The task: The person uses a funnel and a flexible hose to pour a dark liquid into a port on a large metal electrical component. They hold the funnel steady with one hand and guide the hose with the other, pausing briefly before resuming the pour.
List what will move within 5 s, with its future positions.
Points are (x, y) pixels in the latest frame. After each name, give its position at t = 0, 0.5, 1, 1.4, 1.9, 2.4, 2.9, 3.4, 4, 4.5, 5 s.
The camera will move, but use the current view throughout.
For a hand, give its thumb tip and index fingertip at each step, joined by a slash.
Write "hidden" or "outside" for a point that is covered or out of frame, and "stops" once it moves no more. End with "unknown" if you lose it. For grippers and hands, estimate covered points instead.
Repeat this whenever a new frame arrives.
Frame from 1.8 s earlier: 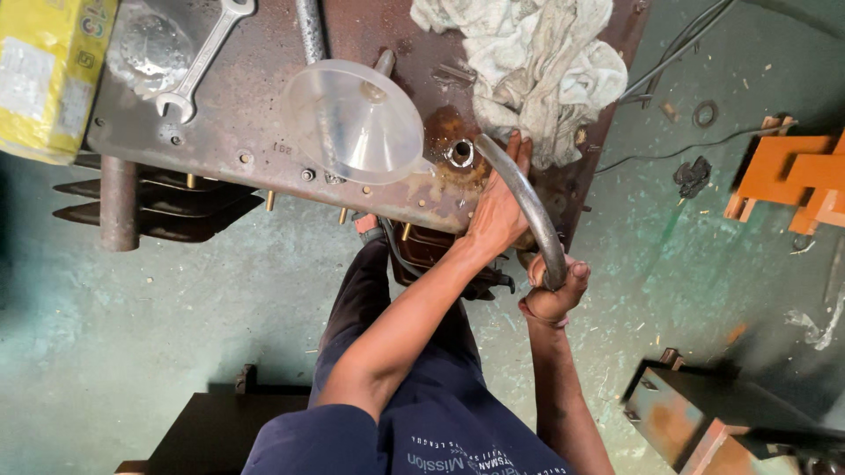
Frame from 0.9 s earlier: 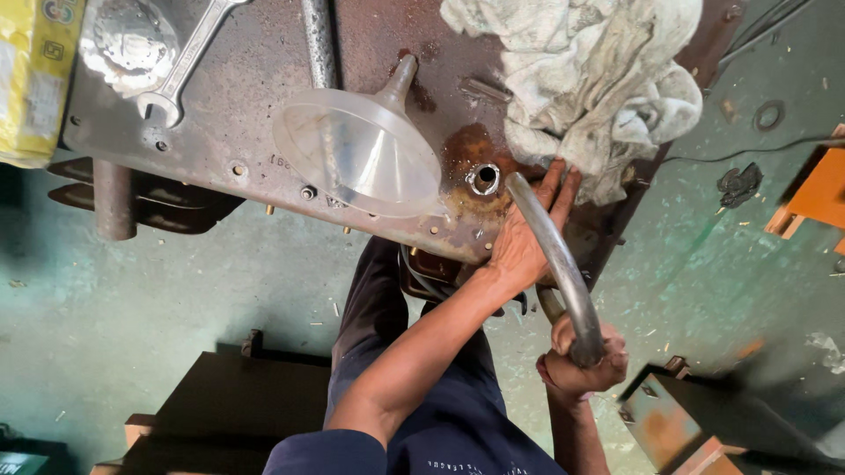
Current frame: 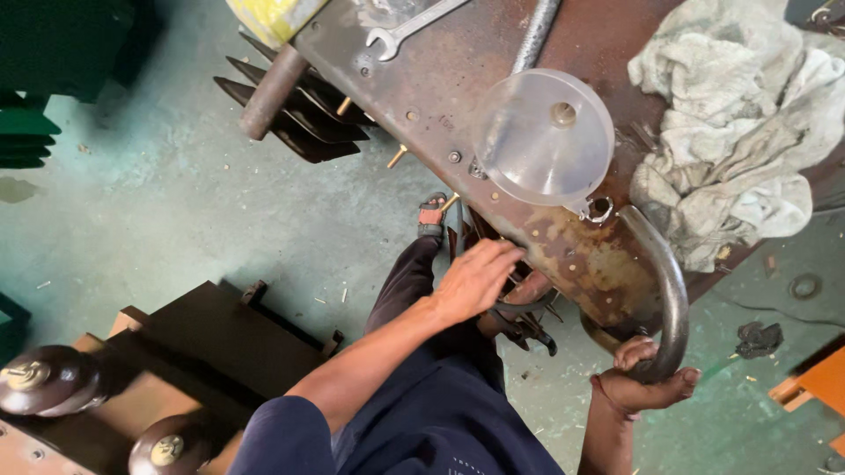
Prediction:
dark flexible hose: (672, 290) (687, 281) (729, 247) (713, 238) (708, 248) (711, 268) (704, 307) (673, 317) (629, 330) (630, 340) (645, 334)
silver open-ended wrench: (429, 16) (448, 85) (461, 133) (469, 161) (466, 156) (469, 174) (472, 212) (390, 194) (437, 80) (435, 96) (435, 96)
right hand: (701, 380)/(635, 367) (715, 372)/(655, 362) (763, 349)/(710, 323) (756, 338)/(697, 323) (752, 349)/(687, 349) (748, 369)/(679, 365) (729, 397)/(662, 388) (705, 405)/(638, 389) (673, 428)/(609, 407) (673, 434)/(613, 413) (685, 430)/(616, 407)

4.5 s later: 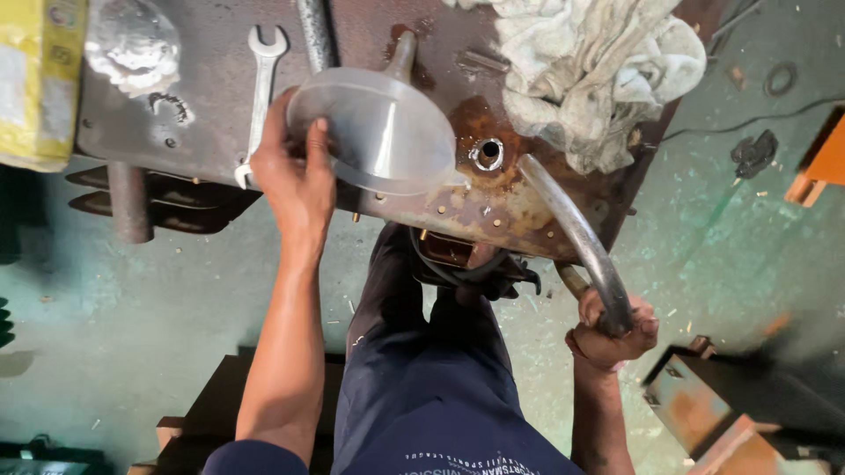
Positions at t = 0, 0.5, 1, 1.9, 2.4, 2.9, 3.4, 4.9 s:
translucent plastic funnel: (374, 128) (379, 127) (425, 140) (450, 130) (475, 168) (467, 158) (435, 156) (509, 166)
dark flexible hose: (590, 248) (598, 240) (609, 248) (611, 255) (596, 259) (611, 270) (608, 266) (524, 172)
left hand: (321, 124)/(297, 96) (349, 153)/(350, 132) (387, 170)/(388, 145) (390, 145)/(375, 112) (437, 167)/(389, 134) (431, 184)/(448, 135) (458, 198)/(456, 136) (647, 254)/(583, 248)
right hand: (661, 323)/(603, 324) (667, 318)/(602, 319) (678, 329)/(612, 330) (686, 339)/(614, 332) (670, 330)/(607, 329) (684, 338)/(617, 335) (698, 339)/(625, 338) (566, 271)/(572, 232)

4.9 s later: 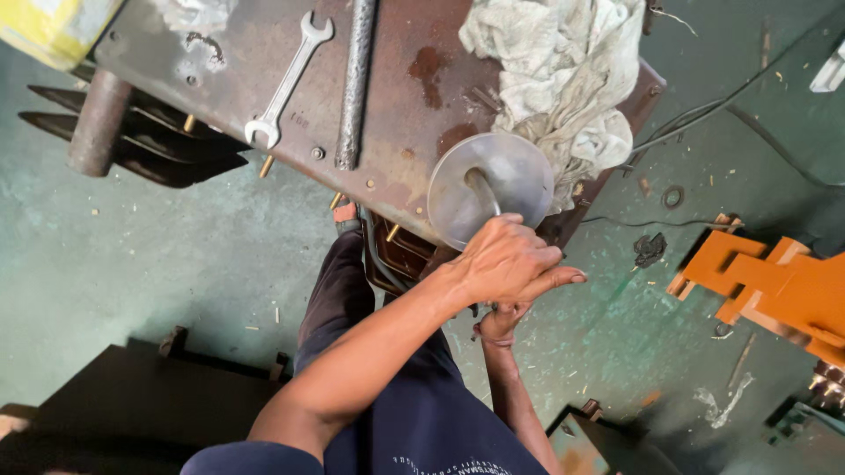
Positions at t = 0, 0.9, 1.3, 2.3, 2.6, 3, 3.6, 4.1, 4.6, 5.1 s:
dark flexible hose: (492, 205) (498, 198) (499, 198) (477, 193) (475, 190) (476, 187) (479, 189) (492, 190) stops
left hand: (577, 284)/(529, 273) (582, 272)/(536, 270) (585, 271)/(539, 269) (549, 245)/(510, 247) (547, 245)/(509, 247) (549, 242)/(509, 246) (549, 242)/(511, 246) (565, 254)/(536, 254) (586, 261)/(543, 259) (586, 260)/(542, 259)
right hand: (509, 295)/(516, 267) (523, 286)/(500, 283) (525, 286)/(501, 278) (473, 263)/(471, 267) (473, 265)/(470, 271) (475, 265)/(471, 276) (480, 267)/(474, 276) (506, 267)/(488, 282) (525, 268)/(500, 269) (525, 271)/(498, 266)

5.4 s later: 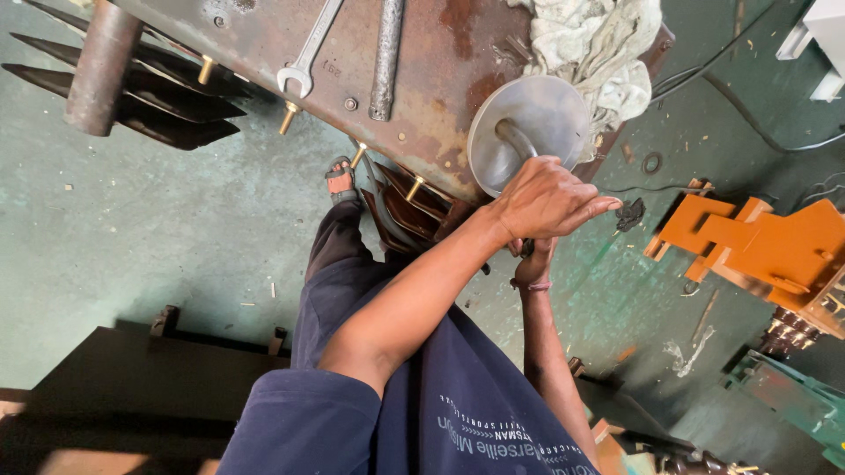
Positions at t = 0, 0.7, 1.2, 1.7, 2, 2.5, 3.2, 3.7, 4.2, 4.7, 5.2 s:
right hand: (552, 222)/(519, 223) (554, 209)/(521, 218) (553, 213)/(518, 218) (552, 217)/(518, 223) (543, 218)/(516, 233) (544, 225)/(515, 245) (548, 220)/(521, 226) (551, 223)/(524, 218) (552, 224)/(524, 217) (552, 224)/(520, 223) (553, 229)/(519, 225)

